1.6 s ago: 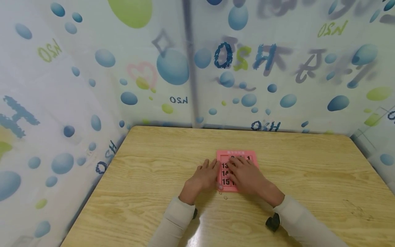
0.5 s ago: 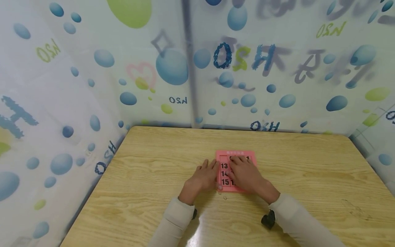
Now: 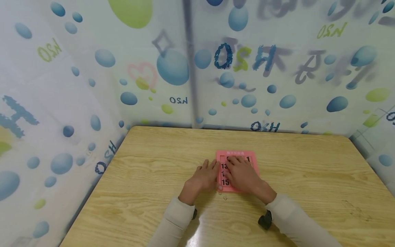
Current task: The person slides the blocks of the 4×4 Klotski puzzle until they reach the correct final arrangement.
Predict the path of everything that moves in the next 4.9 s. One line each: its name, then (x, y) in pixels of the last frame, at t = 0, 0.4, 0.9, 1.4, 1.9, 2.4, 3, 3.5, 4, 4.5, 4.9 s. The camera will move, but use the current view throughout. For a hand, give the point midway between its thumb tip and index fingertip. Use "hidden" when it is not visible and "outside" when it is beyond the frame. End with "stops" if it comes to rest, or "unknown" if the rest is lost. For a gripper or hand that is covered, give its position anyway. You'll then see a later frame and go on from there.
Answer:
right hand: (222, 168) (219, 167) (219, 166) (236, 165) (234, 168) (233, 168) (228, 168) (227, 168) (238, 165) (243, 167) (241, 167)

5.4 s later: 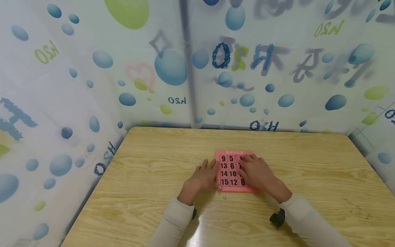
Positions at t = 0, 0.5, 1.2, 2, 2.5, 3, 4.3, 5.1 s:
right hand: (235, 167) (234, 167) (244, 173) (244, 171) (244, 168) (244, 166) (247, 178) (246, 175)

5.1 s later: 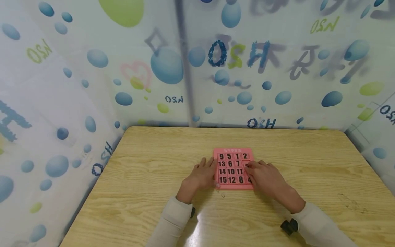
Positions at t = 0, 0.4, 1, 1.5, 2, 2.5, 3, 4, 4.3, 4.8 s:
pink number 4 tile: (249, 180) (249, 180) (249, 180) (250, 180) (250, 179) (249, 176) (248, 172) stops
right hand: (243, 173) (242, 170) (242, 169) (245, 178) (246, 185) (246, 182) (245, 179) (238, 184) (238, 186) (241, 186)

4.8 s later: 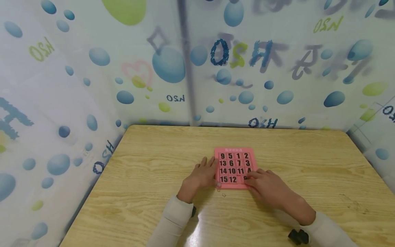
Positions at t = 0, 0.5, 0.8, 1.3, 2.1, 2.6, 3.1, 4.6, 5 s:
right hand: (242, 186) (247, 185) (248, 185) (246, 185) (231, 188) (233, 188) (236, 188) (226, 186) (220, 187)

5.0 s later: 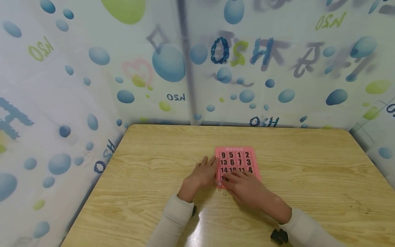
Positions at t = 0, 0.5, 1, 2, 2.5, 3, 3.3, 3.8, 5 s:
pink number 14 tile: (224, 170) (224, 170) (224, 170) (224, 171) (224, 171) (224, 173) (224, 175) (225, 177) (224, 180)
right hand: (220, 187) (225, 187) (228, 187) (224, 179) (223, 178) (223, 180) (224, 181) (224, 183) (221, 172)

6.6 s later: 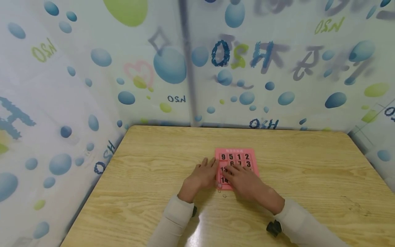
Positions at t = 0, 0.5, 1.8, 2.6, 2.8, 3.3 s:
pink number 9 tile: (223, 157) (223, 157) (223, 159) (223, 163) (224, 165) (223, 166)
right hand: (222, 177) (221, 181) (219, 166) (219, 170) (219, 172) (220, 174)

